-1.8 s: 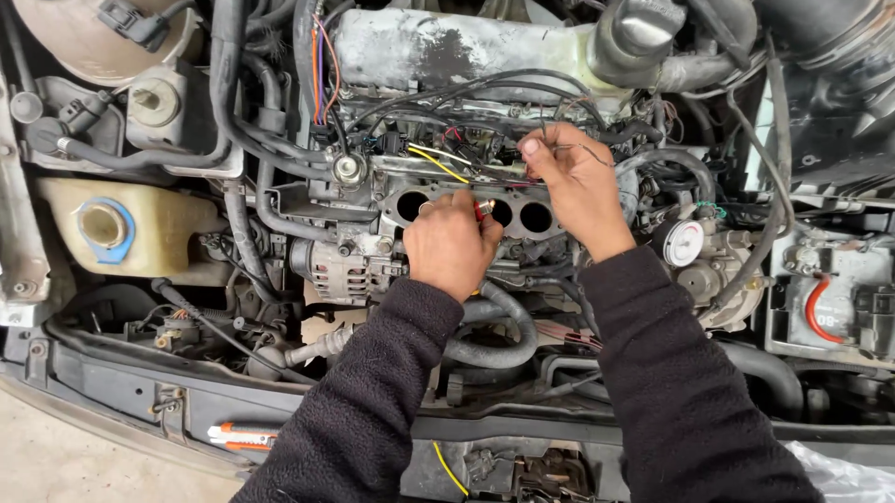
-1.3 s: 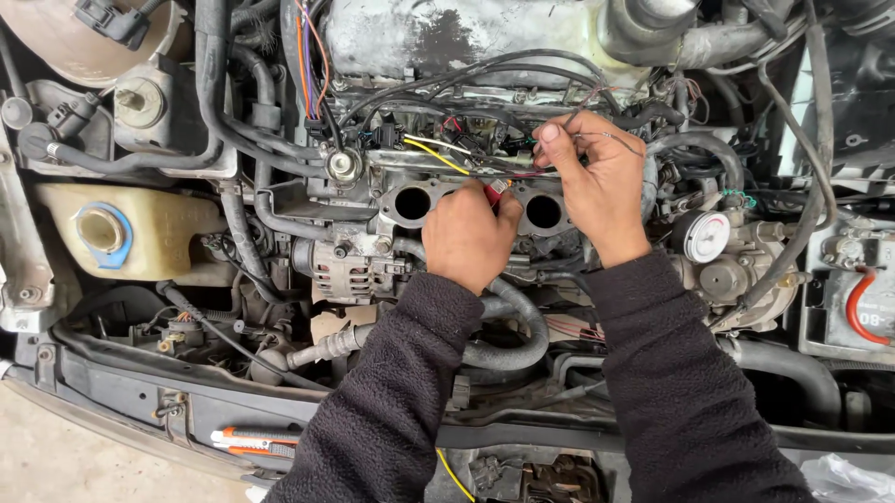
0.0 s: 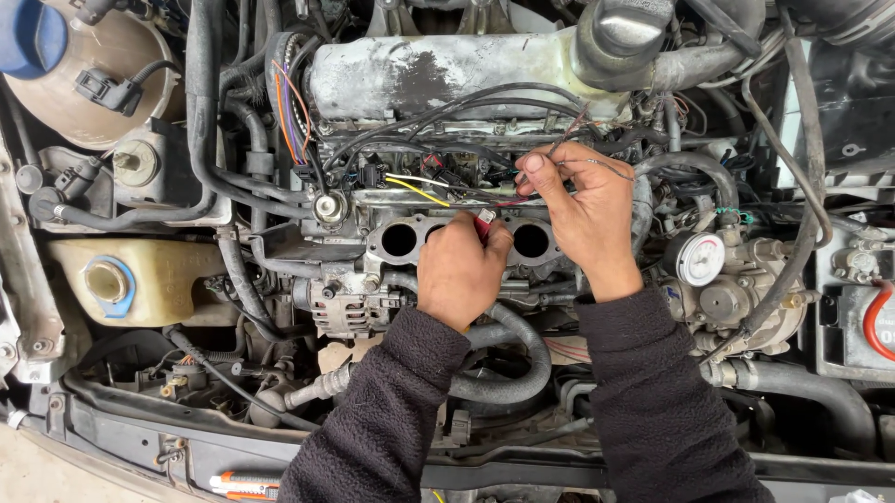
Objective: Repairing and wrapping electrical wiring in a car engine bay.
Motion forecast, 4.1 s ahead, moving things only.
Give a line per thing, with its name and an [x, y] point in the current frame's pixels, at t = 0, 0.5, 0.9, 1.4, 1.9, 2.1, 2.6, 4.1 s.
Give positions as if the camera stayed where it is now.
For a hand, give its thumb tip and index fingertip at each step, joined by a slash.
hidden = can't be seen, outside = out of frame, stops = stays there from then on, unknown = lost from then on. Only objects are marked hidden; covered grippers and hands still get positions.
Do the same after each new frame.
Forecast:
red lighter: [482, 225] [483, 225] [482, 224] [477, 225] [473, 225] [474, 232] [479, 223] [446, 224]
left hand: [504, 225]/[478, 242] [505, 226]/[480, 242] [505, 224]/[478, 239] [499, 223]/[473, 237] [489, 232]/[464, 234] [492, 220]/[464, 238] [493, 225]/[468, 235] [465, 224]/[438, 234]

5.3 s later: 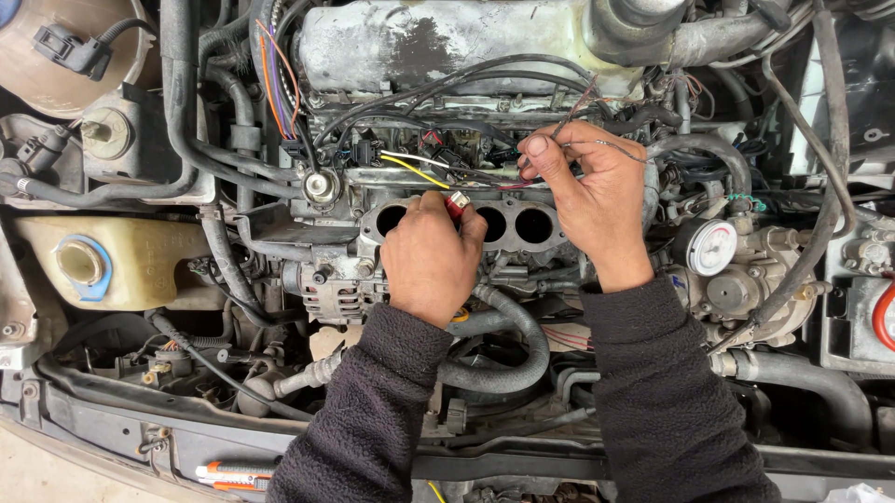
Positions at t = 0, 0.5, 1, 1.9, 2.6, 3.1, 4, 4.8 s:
red lighter: [453, 208] [466, 211] [478, 211] [468, 210] [454, 211] [444, 210] [464, 211] [482, 209]
left hand: [473, 209]/[446, 217] [484, 210]/[457, 220] [491, 210]/[465, 222] [488, 210]/[459, 224] [475, 210]/[451, 225] [465, 210]/[437, 228] [484, 212]/[457, 227] [504, 212]/[473, 223]

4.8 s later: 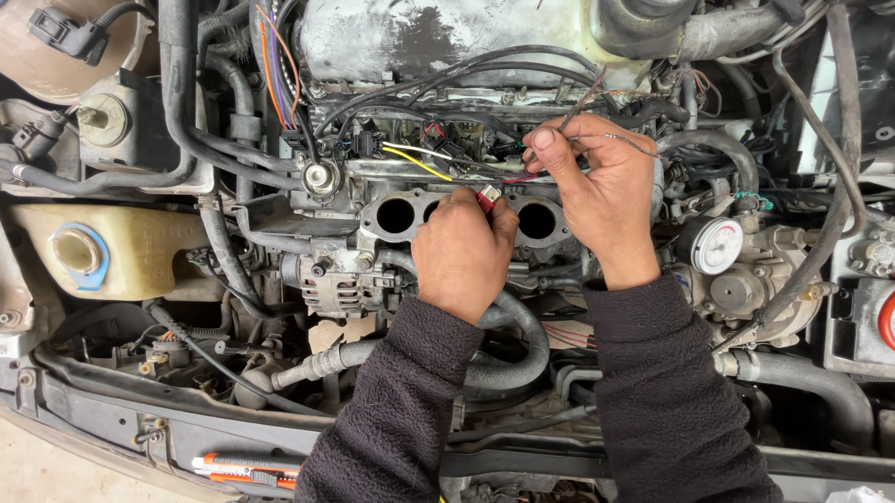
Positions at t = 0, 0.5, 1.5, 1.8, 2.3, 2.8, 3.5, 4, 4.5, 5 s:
red lighter: [485, 201] [457, 201] [484, 202] [487, 202] [477, 199] [491, 194] [483, 193] [462, 187] [457, 185] [454, 186]
left hand: [507, 204]/[476, 215] [478, 198]/[454, 210] [504, 203]/[474, 213] [510, 204]/[478, 218] [496, 200]/[468, 215] [511, 195]/[481, 207] [507, 193]/[477, 206] [483, 186]/[456, 198] stops

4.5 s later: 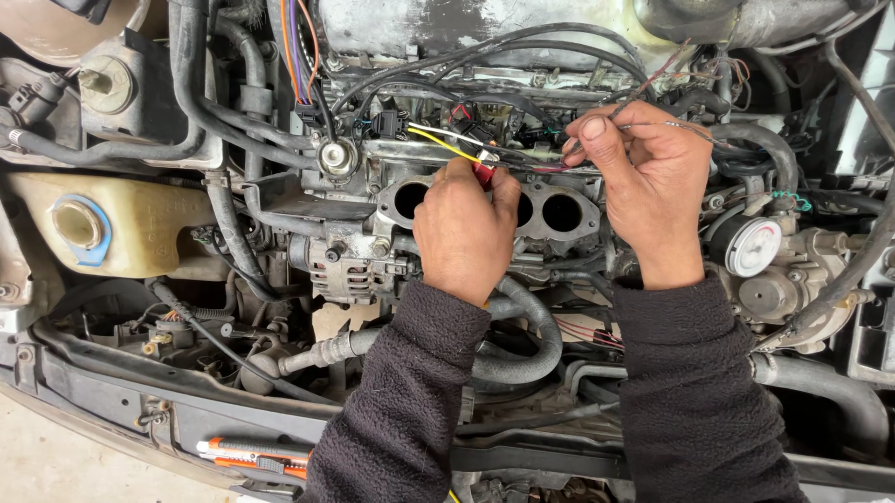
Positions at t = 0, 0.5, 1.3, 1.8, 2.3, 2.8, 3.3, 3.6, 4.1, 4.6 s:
red lighter: [484, 170] [481, 172] [515, 175] [522, 179] [522, 181] [522, 179] [522, 179] [518, 177] [510, 173] [501, 171]
left hand: [507, 173]/[477, 182] [505, 173]/[478, 184] [531, 179]/[500, 184] [534, 187]/[502, 189] [531, 185]/[501, 187] [532, 187]/[503, 187] [534, 187]/[503, 185] [530, 181]/[499, 184] [527, 178]/[495, 183] [520, 174]/[487, 177]

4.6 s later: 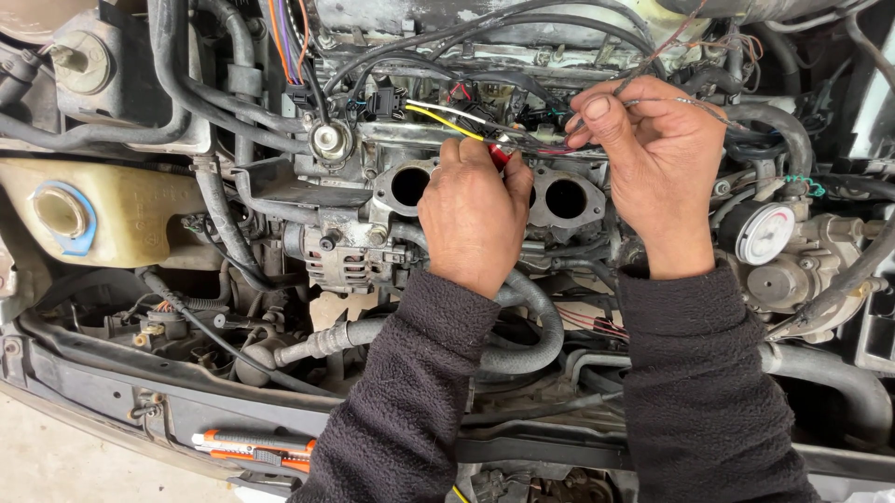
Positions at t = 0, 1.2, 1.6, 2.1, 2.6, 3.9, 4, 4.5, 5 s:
red lighter: [499, 155] [491, 153] [518, 159] [520, 163] [489, 152] [505, 155] [513, 158] [511, 156] [477, 148]
left hand: [519, 158]/[485, 162] [509, 154]/[475, 162] [530, 164]/[498, 165] [530, 169]/[499, 168] [509, 149]/[475, 160] [521, 161]/[487, 162] [525, 168]/[494, 162] [523, 166]/[492, 162] [499, 147]/[465, 158]

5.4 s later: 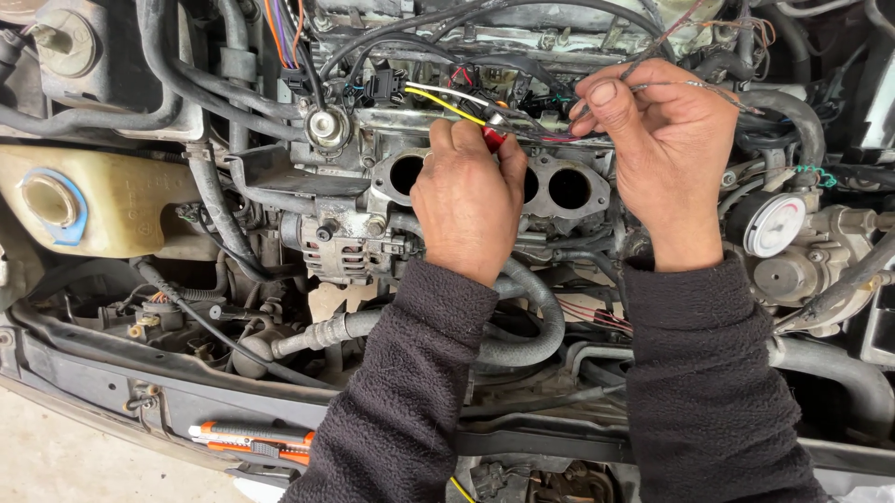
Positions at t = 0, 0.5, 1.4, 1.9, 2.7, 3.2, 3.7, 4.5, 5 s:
red lighter: [494, 138] [520, 152] [28, 490] [48, 408] stops
bundle of spliced coloured wires: [559, 137] [561, 139] [581, 150] [569, 145] [571, 103] [571, 103] [567, 101] [567, 92] [578, 86]
left hand: [512, 139]/[478, 145] [537, 158]/[500, 157] [135, 440]/[88, 409] [51, 374]/outside [543, 98]/[553, 73] [540, 113]/[552, 74] [545, 105]/[554, 75] [481, 102]/[492, 53] [530, 113]/[536, 64]
right hand: [597, 84]/[588, 100] [599, 84]/[590, 100] [603, 103]/[601, 107] [584, 129]/[593, 112] [567, 130]/[591, 111] [572, 125]/[587, 107] [571, 123]/[586, 104] [586, 107]/[593, 99] [595, 108]/[604, 90]

